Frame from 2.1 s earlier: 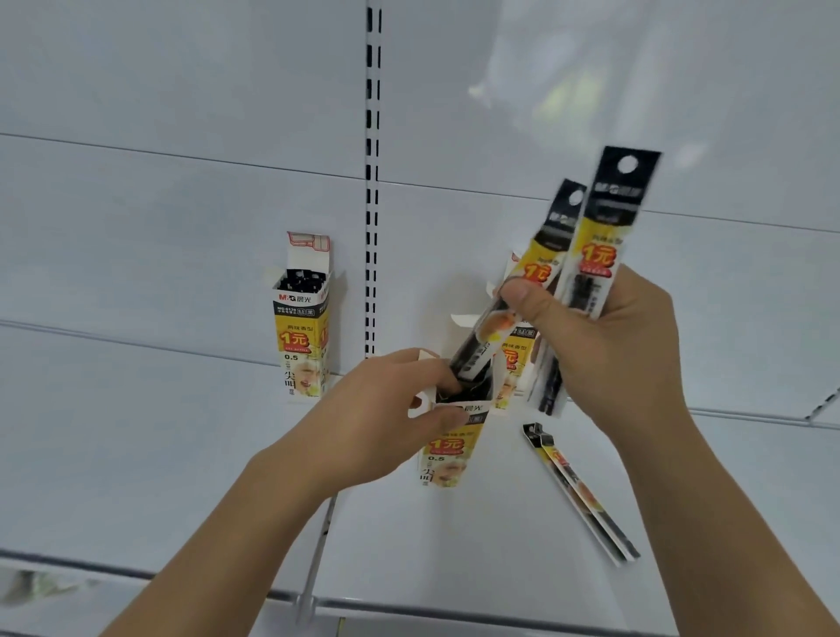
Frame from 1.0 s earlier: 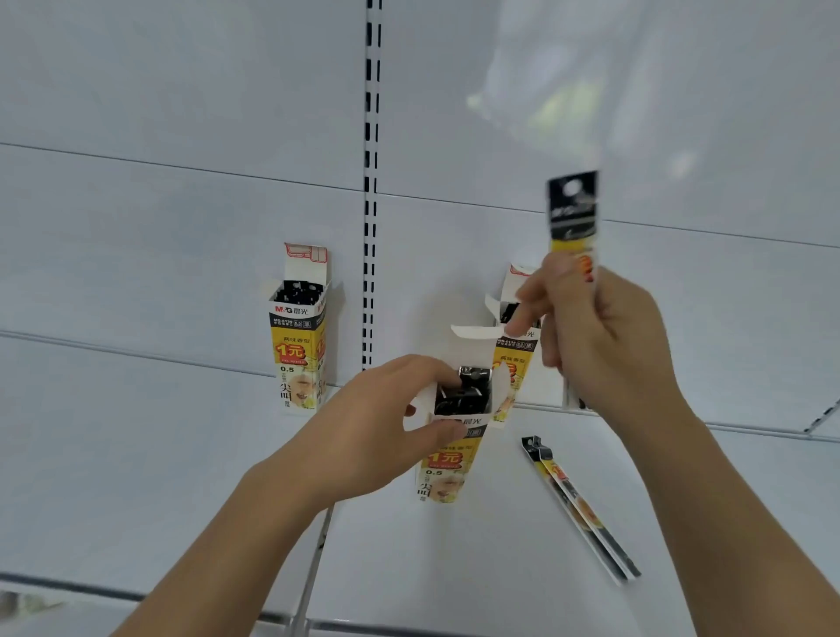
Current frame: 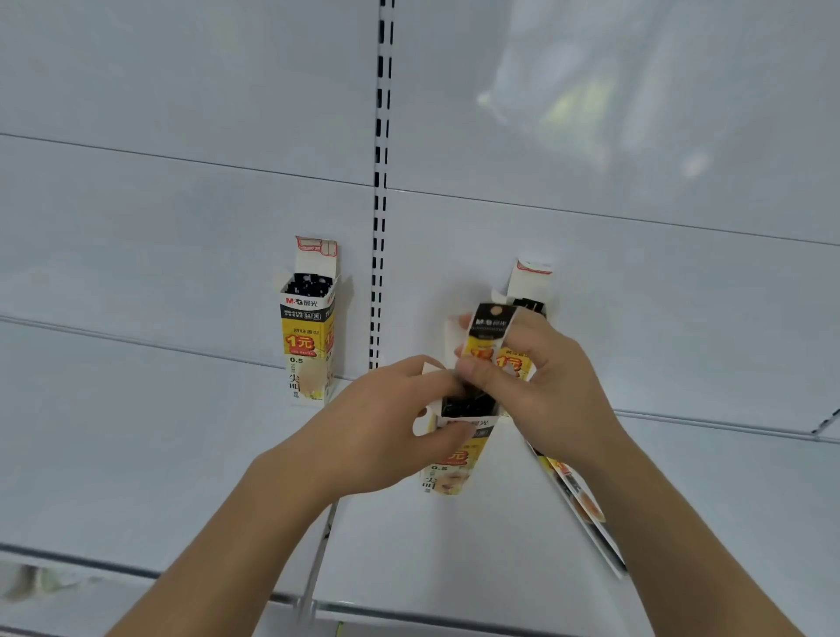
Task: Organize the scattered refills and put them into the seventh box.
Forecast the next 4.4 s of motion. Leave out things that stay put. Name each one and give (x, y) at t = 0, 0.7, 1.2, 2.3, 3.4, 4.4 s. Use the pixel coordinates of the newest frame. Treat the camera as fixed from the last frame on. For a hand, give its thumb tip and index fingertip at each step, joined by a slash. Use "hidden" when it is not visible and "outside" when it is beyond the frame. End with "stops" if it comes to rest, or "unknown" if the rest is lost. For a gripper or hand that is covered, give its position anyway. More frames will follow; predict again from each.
packaged pen refill: (482, 349) (463, 376) hidden hidden hidden hidden
packaged pen refill: (580, 511) (580, 511) (580, 511) (582, 508) (584, 262) (497, 351)
packaged pen refill: (589, 503) (589, 503) (589, 503) (596, 505) (596, 315) (597, 421)
left hand: (466, 427)/(478, 397) (470, 421)/(442, 369) (468, 411)/(459, 360) (482, 411)/(491, 380) (483, 417)/(483, 380) (484, 418)/(477, 345)
right hand: (463, 360)/(456, 349) (488, 373)/(458, 364) (499, 376)/(467, 367) (554, 468)/(570, 458) (597, 260)/(606, 269) (515, 348)/(485, 342)

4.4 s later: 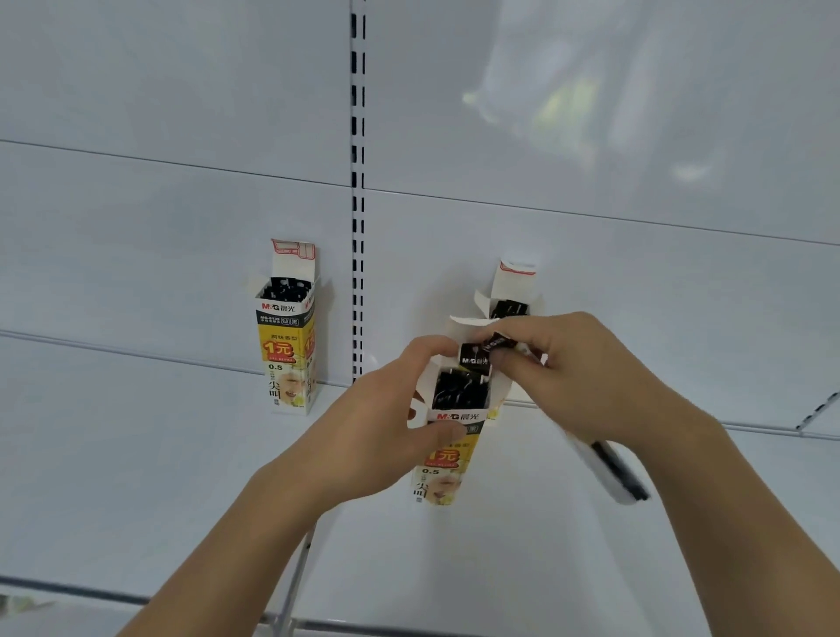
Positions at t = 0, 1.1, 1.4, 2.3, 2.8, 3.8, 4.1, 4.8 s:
packaged pen refill: (577, 431) (570, 263) (563, 272) (488, 348) (477, 349) hidden hidden hidden
left hand: (466, 425)/(458, 350) (460, 431)/(484, 371) (456, 431)/(485, 375) (454, 425)/(476, 379) (460, 421)/(458, 356) (462, 423)/(457, 349) (466, 419)/(459, 355) (464, 416)/(466, 360)
right hand: (498, 352)/(467, 347) (605, 186)/(599, 172) (623, 189)/(614, 191) (492, 329)/(483, 303) (490, 342)/(483, 328) (465, 391)/(454, 349) (455, 410)/(450, 368) (463, 409)/(457, 363)

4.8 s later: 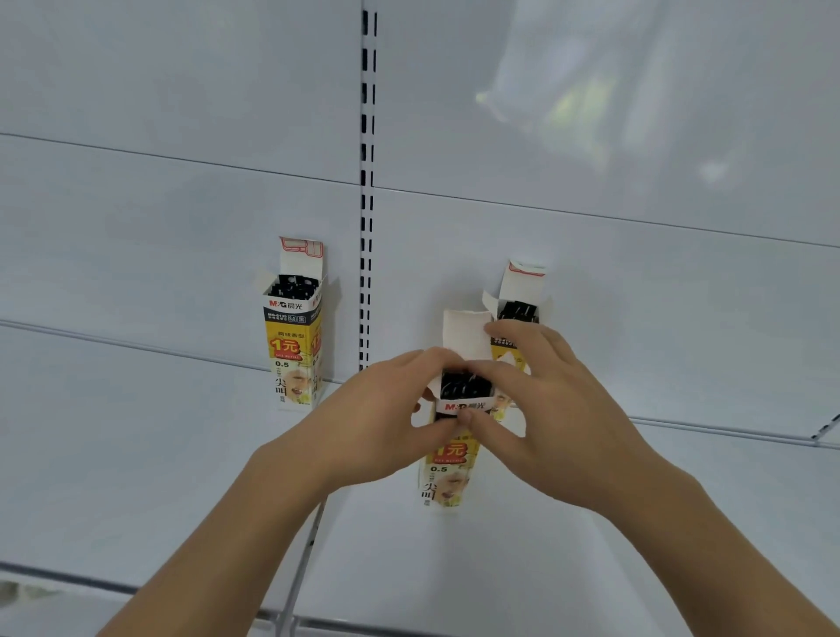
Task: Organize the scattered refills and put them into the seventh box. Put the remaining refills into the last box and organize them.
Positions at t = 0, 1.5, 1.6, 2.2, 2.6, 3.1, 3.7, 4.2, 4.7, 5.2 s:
yellow refill box with plain white flap: (454, 444) (223, 347) (230, 337) (248, 333) (238, 331) stops
left hand: (469, 417)/(472, 361) (220, 332)/(223, 300) (229, 322)/(233, 290) (248, 332)/(238, 289) (287, 429)/(270, 380) outside/(662, 528) outside outside outside outside
right hand: (468, 410)/(462, 364) (264, 459)/(323, 396) (270, 455)/(326, 397) (298, 454)/(355, 397) (344, 499)/(400, 427) outside/(756, 608) outside outside outside outside

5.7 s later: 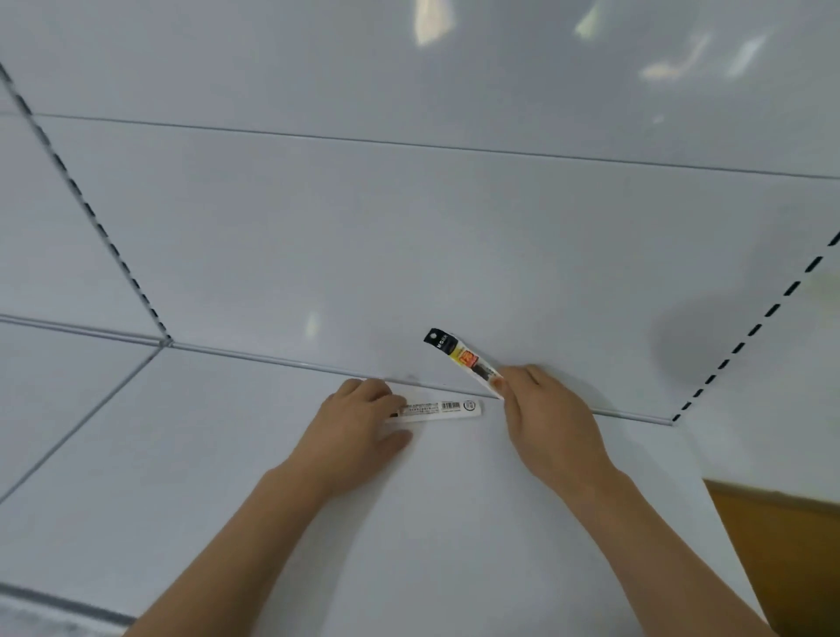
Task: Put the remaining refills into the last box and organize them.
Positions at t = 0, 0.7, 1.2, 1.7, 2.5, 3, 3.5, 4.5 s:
packaged pen refill: (427, 410) (406, 444) (437, 455) (463, 406) (374, 428) outside outside outside
packaged pen refill: (488, 374) (428, 415) (453, 428) (476, 399) (406, 437) outside outside outside
left hand: (401, 432)/(400, 416) (366, 442)/(378, 425) (394, 445)/(399, 450) (448, 407)/(435, 383) (319, 481)/(307, 427) outside outside outside
right hand: (507, 391)/(504, 392) (451, 427)/(440, 425) (475, 443)/(472, 445) (475, 438)/(471, 435) (387, 453)/(373, 452) outside outside outside

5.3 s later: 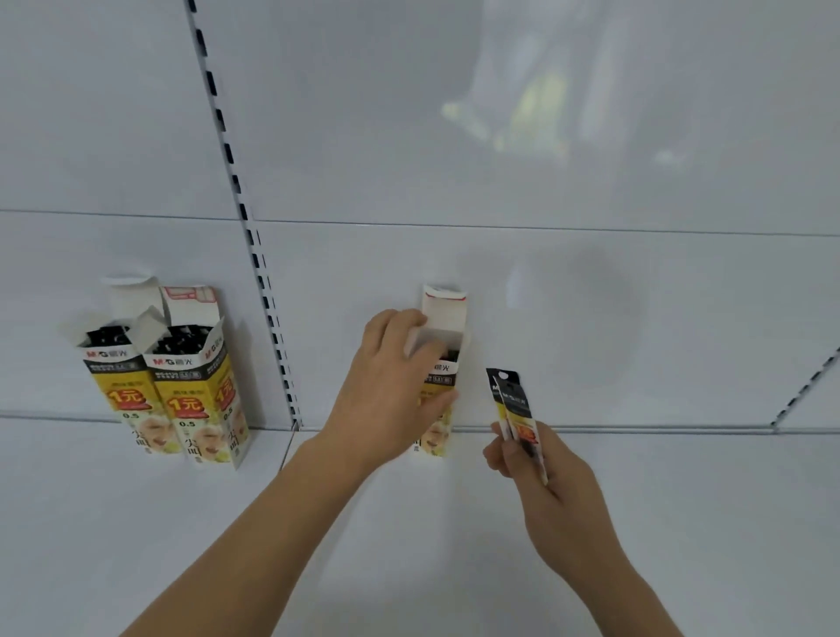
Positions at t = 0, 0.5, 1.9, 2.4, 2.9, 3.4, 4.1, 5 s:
yellow refill box with red-stamped flap: (437, 401) (416, 464) (420, 476) (420, 475) (413, 473) stops
packaged pen refill: (507, 423) (550, 362) (405, 386) (410, 392) (413, 406) hidden hidden hidden
packaged pen refill: (522, 428) (592, 374) (473, 341) (443, 331) (436, 384) (533, 280) (436, 351) (423, 397)
left hand: (451, 395)/(438, 360) (447, 443)/(435, 385) (431, 461)/(428, 426) (430, 463)/(411, 429) (426, 459)/(389, 389) (427, 452)/(436, 390) (425, 465)/(431, 417) (426, 458)/(415, 414)
right hand: (514, 444)/(494, 438) (547, 383)/(536, 354) (443, 353)/(427, 353) (427, 352)/(409, 357) (420, 385)/(415, 407) (513, 267)/(467, 288) (441, 333)/(434, 357) (439, 390)/(415, 390)

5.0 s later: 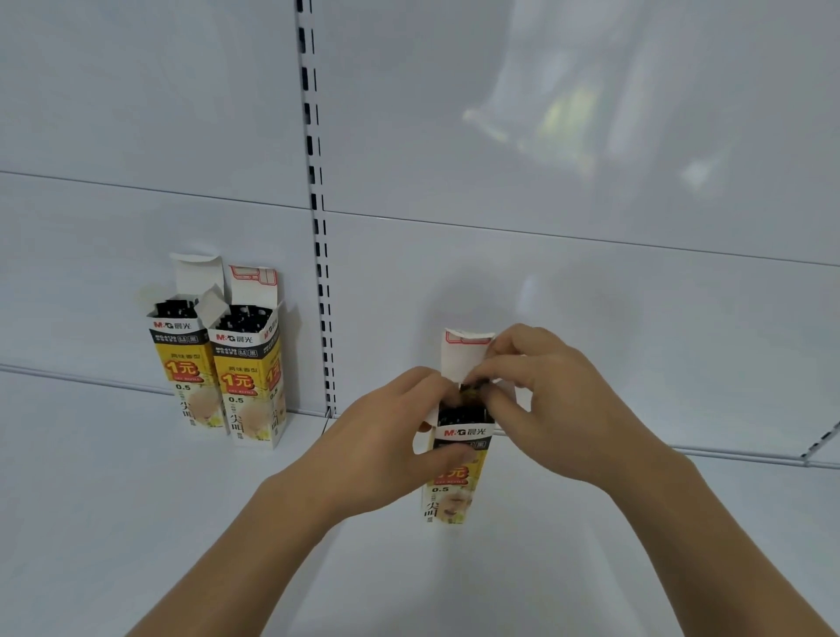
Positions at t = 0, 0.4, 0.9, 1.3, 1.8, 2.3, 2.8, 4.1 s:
yellow refill box with red-stamped flap: (455, 464) (456, 464) (458, 465) (456, 459) (461, 458) (459, 462) (457, 463) (479, 387)
left hand: (472, 452)/(463, 409) (472, 450)/(457, 399) (469, 451)/(460, 372) (471, 443)/(430, 349) (461, 435)/(453, 396) (457, 422)/(446, 387) (444, 408)/(463, 387) (456, 421)/(458, 398)
right hand: (489, 388)/(464, 386) (479, 409)/(455, 403) (440, 435)/(432, 409) (474, 411)/(496, 345) (496, 429)/(482, 393) (488, 420)/(496, 418) (489, 424)/(475, 399) (486, 404)/(508, 338)

